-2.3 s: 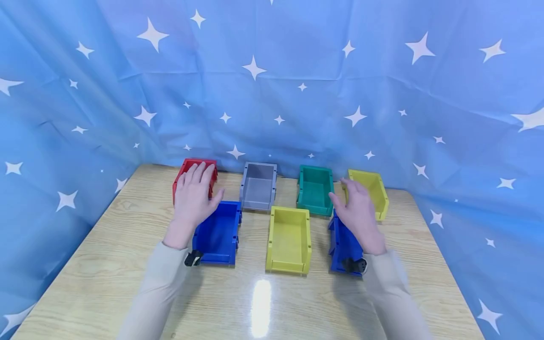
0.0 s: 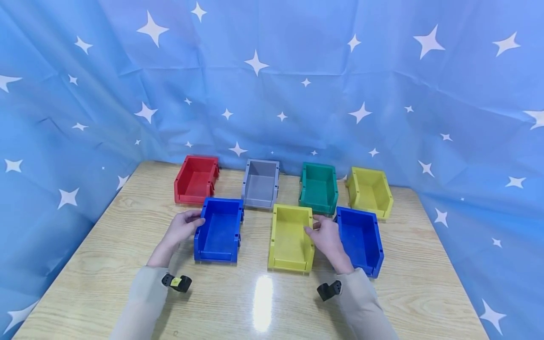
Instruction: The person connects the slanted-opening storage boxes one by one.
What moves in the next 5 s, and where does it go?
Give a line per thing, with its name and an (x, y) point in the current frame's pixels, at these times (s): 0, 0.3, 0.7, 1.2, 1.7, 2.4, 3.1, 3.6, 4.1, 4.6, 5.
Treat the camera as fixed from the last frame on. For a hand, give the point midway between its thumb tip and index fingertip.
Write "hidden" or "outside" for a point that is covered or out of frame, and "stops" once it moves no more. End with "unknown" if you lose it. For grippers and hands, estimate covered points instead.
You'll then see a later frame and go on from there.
blue plastic storage bin: (219, 230) (219, 231) (220, 230) (224, 231) (227, 231) (233, 231) stops
yellow plastic storage bin: (292, 238) (295, 238) (296, 236) (295, 229) (287, 225) (279, 222) stops
left hand: (209, 217) (209, 216) (209, 216) (213, 216) (217, 217) (223, 217) stops
right hand: (316, 222) (317, 222) (319, 218) (318, 210) (312, 206) (304, 203) stops

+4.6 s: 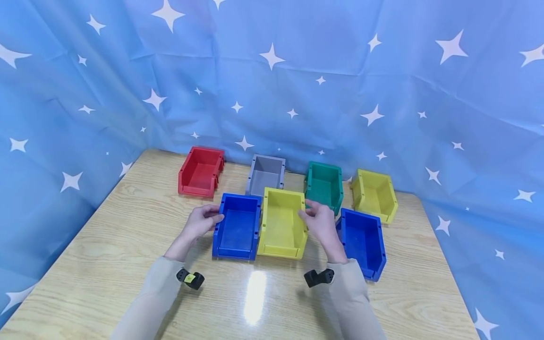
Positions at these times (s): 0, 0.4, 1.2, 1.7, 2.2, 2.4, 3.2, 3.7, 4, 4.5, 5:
right hand: (309, 205) (309, 204) (247, 201) (241, 205) (241, 210) (242, 211) (239, 215) (240, 215) (249, 209) (286, 204) (320, 204)

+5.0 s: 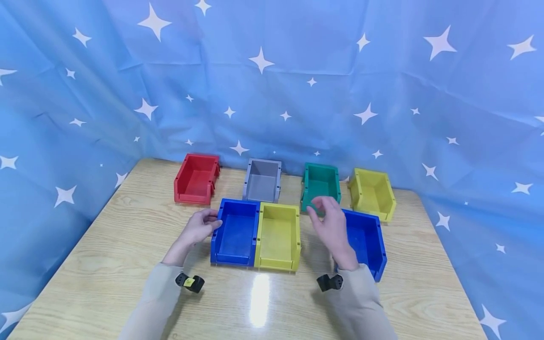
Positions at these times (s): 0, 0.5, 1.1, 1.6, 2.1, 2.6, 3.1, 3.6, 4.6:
blue plastic storage bin: (360, 244) (360, 244) (360, 244) (359, 244) (358, 243) (347, 238) (331, 232) (326, 232) (324, 234)
right hand: (316, 206) (351, 210) (380, 224) (385, 231) (388, 230) (377, 223) (359, 215) (354, 214) (352, 216)

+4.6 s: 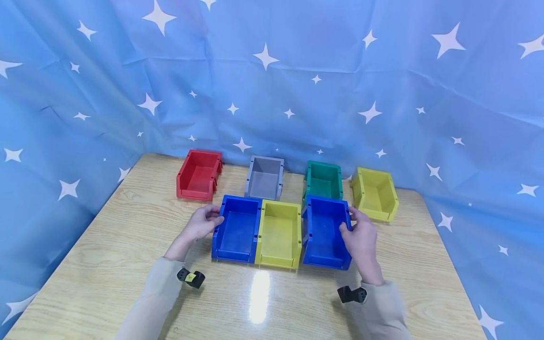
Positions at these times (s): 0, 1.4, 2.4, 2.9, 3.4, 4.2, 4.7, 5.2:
right hand: (354, 215) (288, 214) unknown

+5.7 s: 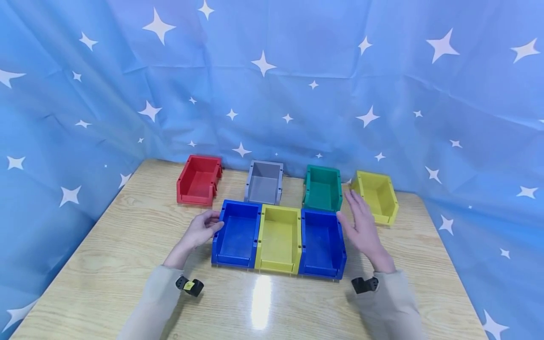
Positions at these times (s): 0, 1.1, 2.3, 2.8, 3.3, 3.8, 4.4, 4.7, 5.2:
yellow plastic storage bin: (375, 197) (375, 197) (374, 204) (379, 207) (382, 212) (380, 226) (375, 239) stops
right hand: (349, 203) (399, 198) (402, 200) (408, 201) (412, 205) (410, 217) (406, 231) stops

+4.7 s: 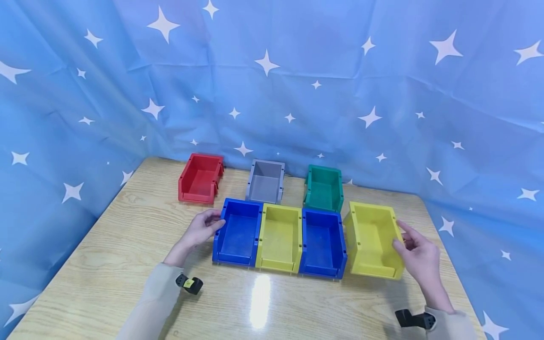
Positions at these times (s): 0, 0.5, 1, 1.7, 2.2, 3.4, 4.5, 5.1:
yellow plastic storage bin: (375, 240) (374, 240) (372, 241) (374, 243) (374, 241) (367, 247) stops
right hand: (405, 231) (403, 232) (401, 235) (358, 216) (338, 215) (327, 226) (347, 209) (379, 185)

